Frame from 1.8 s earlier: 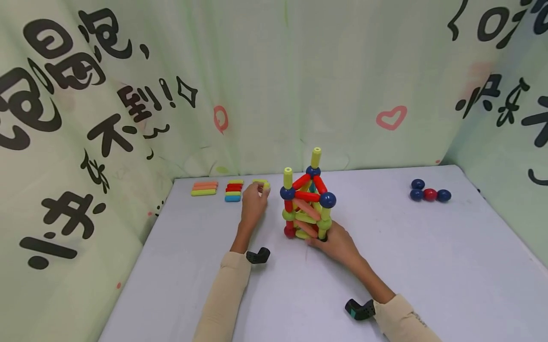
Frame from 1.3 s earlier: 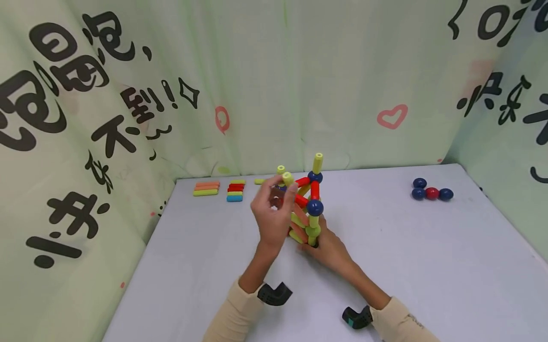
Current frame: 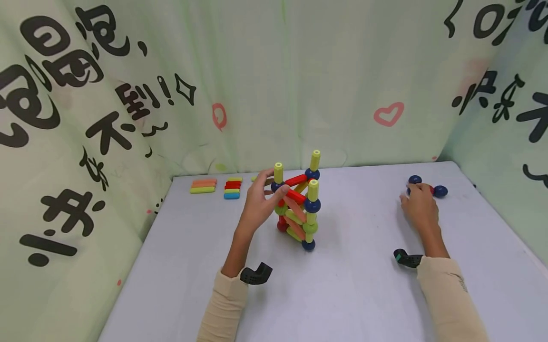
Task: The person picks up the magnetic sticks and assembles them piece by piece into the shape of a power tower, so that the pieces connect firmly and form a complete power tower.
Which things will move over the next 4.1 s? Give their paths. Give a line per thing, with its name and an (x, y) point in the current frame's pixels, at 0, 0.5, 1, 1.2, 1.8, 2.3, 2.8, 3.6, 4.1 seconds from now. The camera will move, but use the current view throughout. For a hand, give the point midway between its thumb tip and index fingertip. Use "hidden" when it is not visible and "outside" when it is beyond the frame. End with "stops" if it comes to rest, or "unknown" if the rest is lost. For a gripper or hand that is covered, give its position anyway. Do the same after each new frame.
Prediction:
short yellow-green stick: (313, 190) (313, 190) (315, 191) (319, 192) (326, 190) stops
dark blue ball: (409, 191) (408, 191) (384, 189) (360, 170) (307, 148) stops
red ball: (426, 191) (426, 191) (426, 191) (426, 191) (426, 191) (426, 191) (426, 191) (418, 194) (387, 204)
dark blue ball: (440, 192) (440, 192) (440, 192) (440, 192) (440, 192) (440, 192) (435, 194) (429, 196) (400, 205)
left hand: (291, 177) (298, 186) (299, 190) (303, 191) (307, 194) (301, 195) (309, 208) (317, 212) (317, 212)
right hand: (410, 189) (411, 189) (385, 187) (363, 169) (312, 147) (344, 147) (433, 172) (423, 194) (393, 204)

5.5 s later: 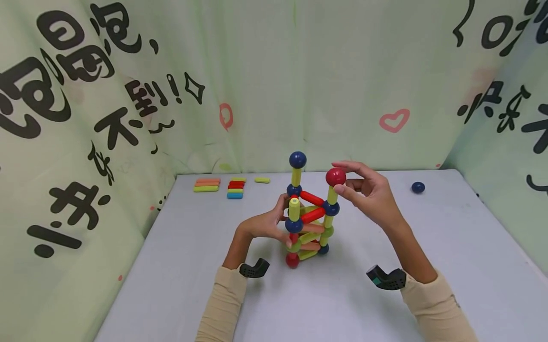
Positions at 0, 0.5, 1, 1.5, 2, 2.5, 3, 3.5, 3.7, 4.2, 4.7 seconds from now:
short yellow-green stick: (332, 195) (333, 193) (336, 181) stops
red ball: (336, 177) (336, 175) (339, 164) stops
dark blue ball: hidden (372, 210) (373, 210) (378, 169) (321, 183) (320, 187) stops
long yellow-green stick: (206, 189) (206, 189) (206, 189) (206, 189) (206, 189) (206, 189) (206, 189) (206, 189) (208, 189) (227, 173) (300, 150)
left hand: (306, 217) (307, 220) (315, 216) (316, 214) (316, 213) (303, 210) (248, 203) (213, 191) (214, 191) (237, 177) (305, 162)
right hand: (342, 177) (365, 174) (370, 208) (378, 169) (328, 184) (334, 184) (359, 182) (336, 207) (333, 210) (331, 229) (332, 228)

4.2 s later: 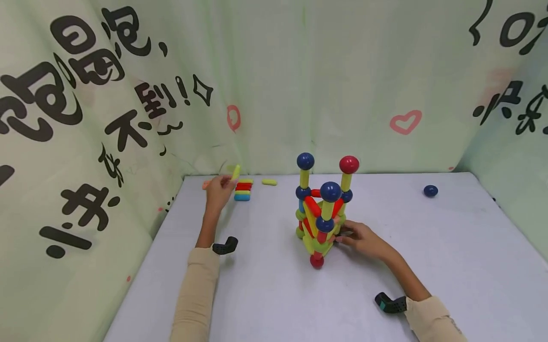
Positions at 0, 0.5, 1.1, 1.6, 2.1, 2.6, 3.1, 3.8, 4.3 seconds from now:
short yellow-green stick: (346, 182) (346, 182) (346, 182) (346, 182) (347, 180) (346, 181) (346, 181) (330, 175) (299, 179)
dark blue ball: (306, 161) (306, 161) (306, 161) (306, 161) (306, 161) (306, 161) (306, 161) (293, 174) (303, 199)
red ball: (348, 164) (348, 164) (348, 164) (348, 164) (350, 162) (350, 162) (350, 162) (331, 157) (298, 164)
dark blue ball: (330, 192) (330, 192) (330, 192) (330, 192) (330, 192) (330, 192) (330, 192) (339, 191) (344, 179)
long yellow-green stick: (235, 175) (309, 153) (324, 174) (324, 176) (326, 178) (325, 178) (325, 178) (313, 182) (301, 184)
long salmon stick: (215, 186) (215, 186) (215, 186) (215, 186) (215, 186) (215, 186) (218, 185) (239, 168) (299, 151)
left hand: (244, 179) (314, 164) (327, 174) (330, 176) (326, 177) (286, 164) (224, 187) (249, 168) (307, 158)
right hand: (340, 232) (341, 231) (339, 232) (355, 199) (352, 178) (355, 193) (331, 231) (322, 239) (329, 243)

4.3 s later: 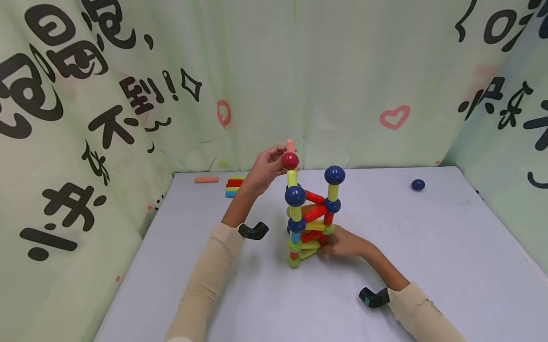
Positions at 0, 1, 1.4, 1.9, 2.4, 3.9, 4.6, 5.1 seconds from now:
short yellow-green stick: (291, 175) hidden hidden hidden hidden (278, 206) (289, 213) (288, 212)
dark blue ball: (295, 196) (301, 196) (301, 196) (301, 196) (301, 196) (329, 193) (337, 184) (338, 184)
red ball: (289, 161) (288, 161) (288, 161) (288, 161) (288, 161) (276, 190) (289, 198) (288, 197)
dark blue ball: (335, 175) (334, 170) (340, 165) (339, 165) (339, 165) (300, 157) (292, 158) (293, 158)
long yellow-green stick: (293, 181) (293, 180) (293, 180) (293, 180) (293, 180) (302, 205) (312, 205) (311, 205)
long salmon stick: (290, 147) (309, 165) (315, 176) (315, 176) (315, 176) (292, 177) stops
long salmon stick: (206, 180) (206, 180) (206, 180) (206, 180) (206, 180) (293, 143) (312, 165) (319, 174)
left hand: (299, 154) (309, 175) (311, 179) (291, 179) (224, 189) (302, 157) (312, 172) (317, 177)
right hand: (321, 238) (335, 188) (338, 185) (336, 194) (323, 235) (317, 242) (322, 240) (329, 227)

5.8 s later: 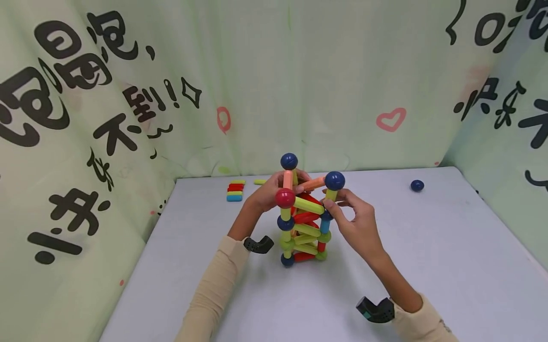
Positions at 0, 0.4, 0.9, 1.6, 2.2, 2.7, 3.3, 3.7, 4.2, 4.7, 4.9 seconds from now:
short light blue stick: (234, 199) (234, 199) (235, 198) (256, 171) (276, 174) (287, 175) (291, 173) stops
short yellow-green stick: (235, 194) (235, 194) (235, 194) (235, 194) (235, 194) (235, 194) (235, 194) (238, 193) (249, 181) (277, 162) (282, 164)
left hand: (312, 183) (299, 180) (242, 196) (266, 174) (280, 173) (287, 175) (251, 179) (243, 193) (258, 180) (284, 166) (288, 169)
right hand: (332, 198) (330, 206) (321, 243) (314, 245) (313, 245) (313, 245) (312, 243) (311, 246) (312, 245) (316, 243) (328, 240)

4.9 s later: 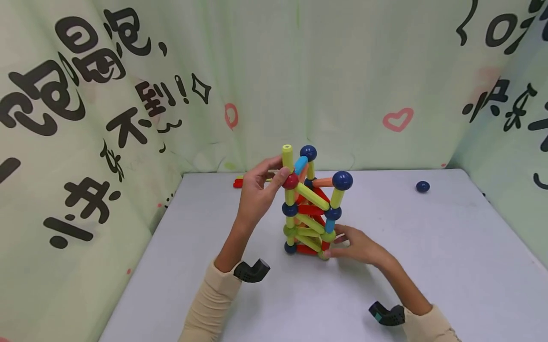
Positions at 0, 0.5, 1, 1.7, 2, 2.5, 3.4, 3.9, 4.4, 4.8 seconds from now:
short yellow-green stick: (290, 197) (290, 197) (290, 197) (290, 197) (291, 192) (298, 203) (321, 203) stops
dark blue ball: (342, 181) (342, 181) (338, 181) (338, 182) (338, 183) (340, 172) (339, 155) stops
red ball: (290, 181) (290, 181) (290, 181) (290, 181) (291, 175) (298, 186) (324, 186) stops
dark blue ball: (308, 153) (308, 153) (308, 153) (308, 153) (309, 149) (294, 154) stops
short yellow-green stick: (288, 159) (310, 171) (314, 181) (313, 182) (313, 182) (319, 180) (332, 170) stops
short red stick: (238, 185) (238, 185) (238, 185) (242, 185) (242, 188) (257, 168) (309, 146) (320, 155) stops
left hand: (294, 165) (313, 176) (313, 178) (249, 186) (250, 188) (267, 170) (312, 145) (323, 153) (297, 143) (255, 178)
right hand: (331, 237) (350, 184) (342, 183) (328, 210) (328, 207) (329, 201) (348, 156) (347, 154) (342, 174) (337, 213)

